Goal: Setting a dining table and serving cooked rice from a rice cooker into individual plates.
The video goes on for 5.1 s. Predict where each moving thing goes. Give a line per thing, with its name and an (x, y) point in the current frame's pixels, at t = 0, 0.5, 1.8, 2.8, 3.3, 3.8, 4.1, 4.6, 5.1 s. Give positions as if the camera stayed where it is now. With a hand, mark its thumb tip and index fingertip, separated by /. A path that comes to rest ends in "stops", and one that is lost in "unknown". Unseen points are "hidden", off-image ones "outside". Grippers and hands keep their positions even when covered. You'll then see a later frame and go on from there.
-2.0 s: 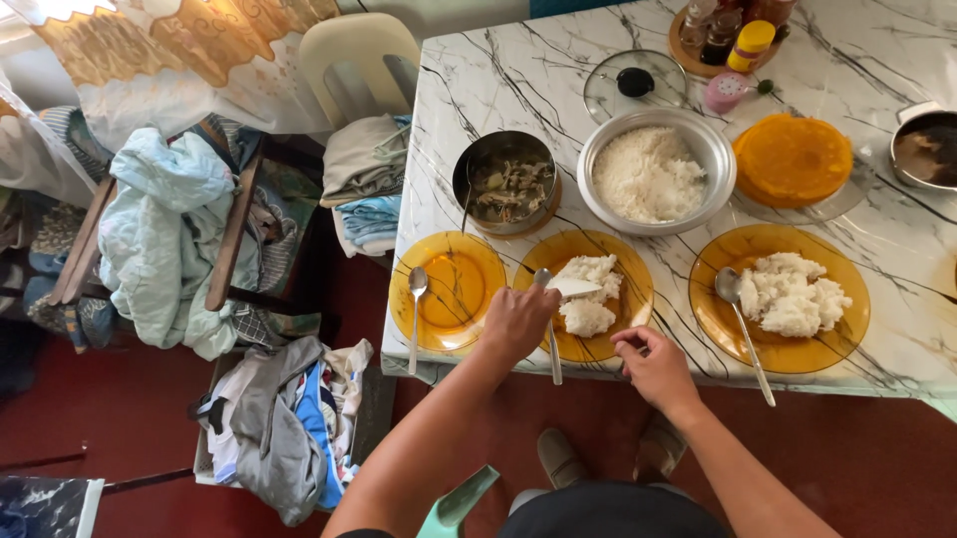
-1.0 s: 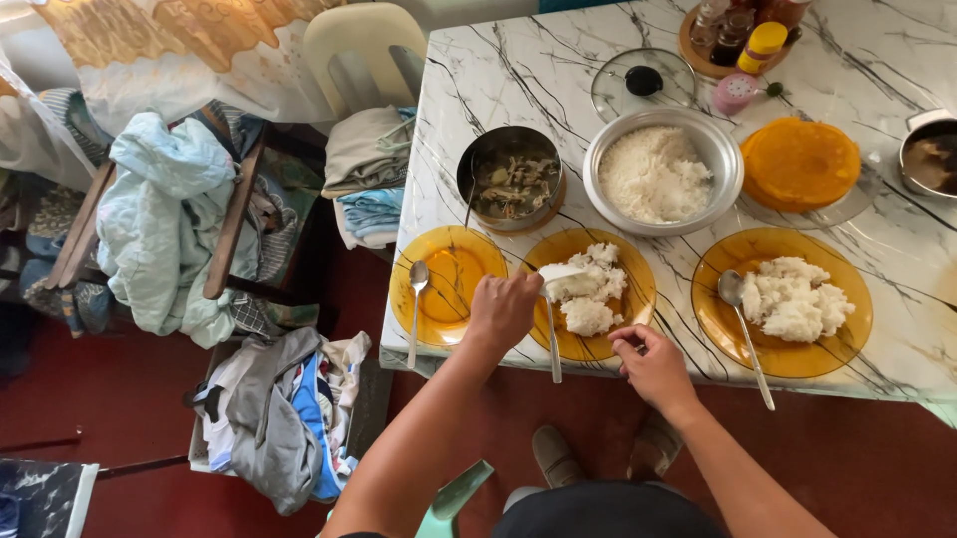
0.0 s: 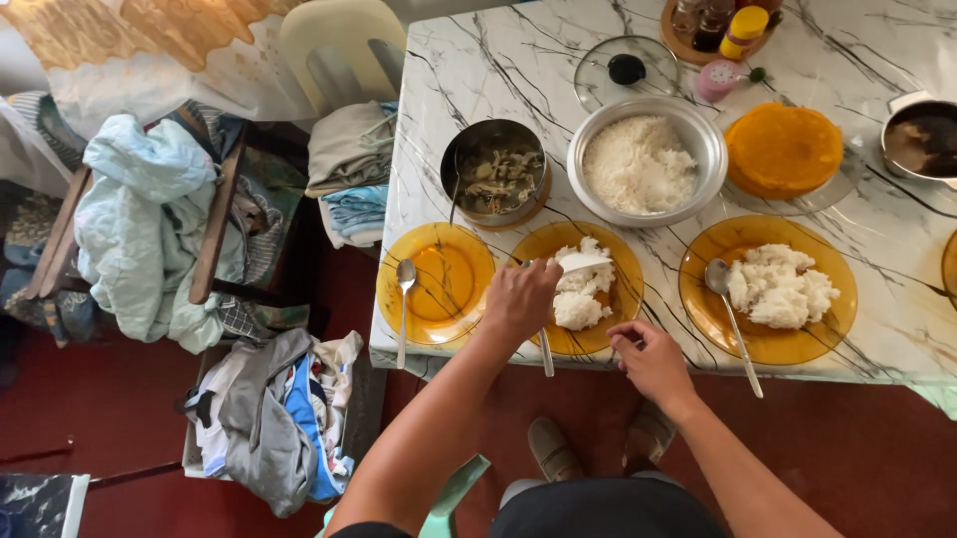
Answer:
white plastic rice paddle: (580, 262) (560, 314) (604, 144) (626, 140) (628, 163) (629, 186) (626, 187) (561, 199) (430, 286)
scoop of cooked white rice: hidden hidden hidden hidden (652, 167) (652, 170) (638, 168) (574, 184) (442, 271)
left hand: (539, 287)/(549, 276) (522, 339)/(525, 334) (584, 174)/(572, 181) (614, 164)/(608, 170) (619, 180)/(613, 189) (607, 187)/(615, 191) (595, 189)/(599, 195) (534, 211)/(541, 216) (413, 297)/(416, 297)
right hand: (614, 338)/(610, 336) (604, 339)/(600, 337) (683, 215)/(682, 211) (679, 200)/(697, 172) (677, 204)/(696, 172) (681, 205)/(703, 173) (697, 198)/(692, 199) (598, 250)/(592, 251) (489, 303)/(489, 301)

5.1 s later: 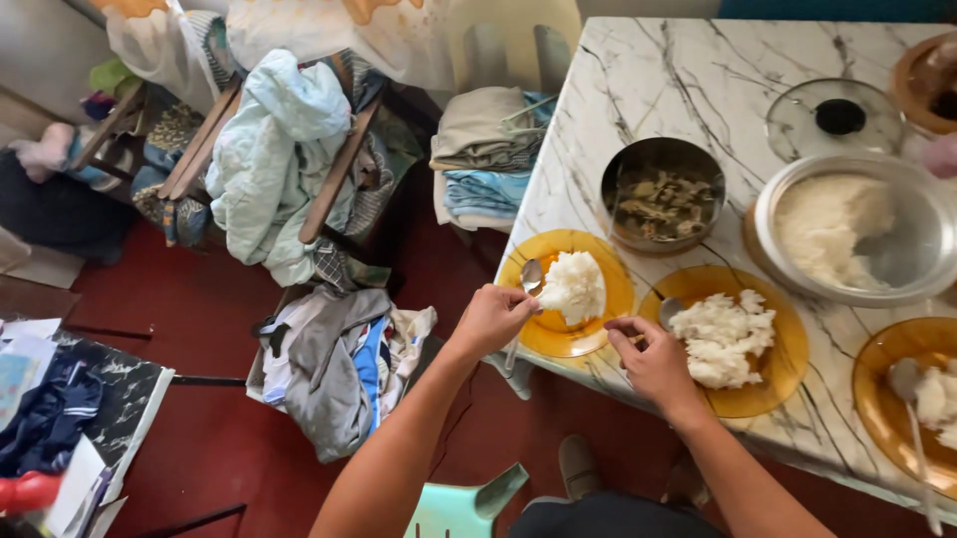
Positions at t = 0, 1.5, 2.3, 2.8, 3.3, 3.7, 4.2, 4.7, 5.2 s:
white plastic rice paddle: (553, 296) (549, 306) (560, 278) (572, 290) (545, 304) (547, 317) (531, 301) (561, 315) (799, 271)
left hand: (534, 303)/(534, 303) (517, 336)/(518, 333) (523, 308)/(528, 302) (531, 319)/(537, 311) (517, 330)/(518, 325) (520, 342)/(523, 336) (516, 327)/(517, 332) (531, 340)/(545, 349) (749, 298)/(742, 304)
right hand: (611, 332)/(609, 328) (586, 348)/(588, 342) (597, 349)/(599, 344) (595, 347)/(597, 343) (593, 350)/(595, 344) (588, 351)/(590, 347) (597, 352)/(594, 349) (622, 352)/(618, 347) (832, 330)/(819, 320)

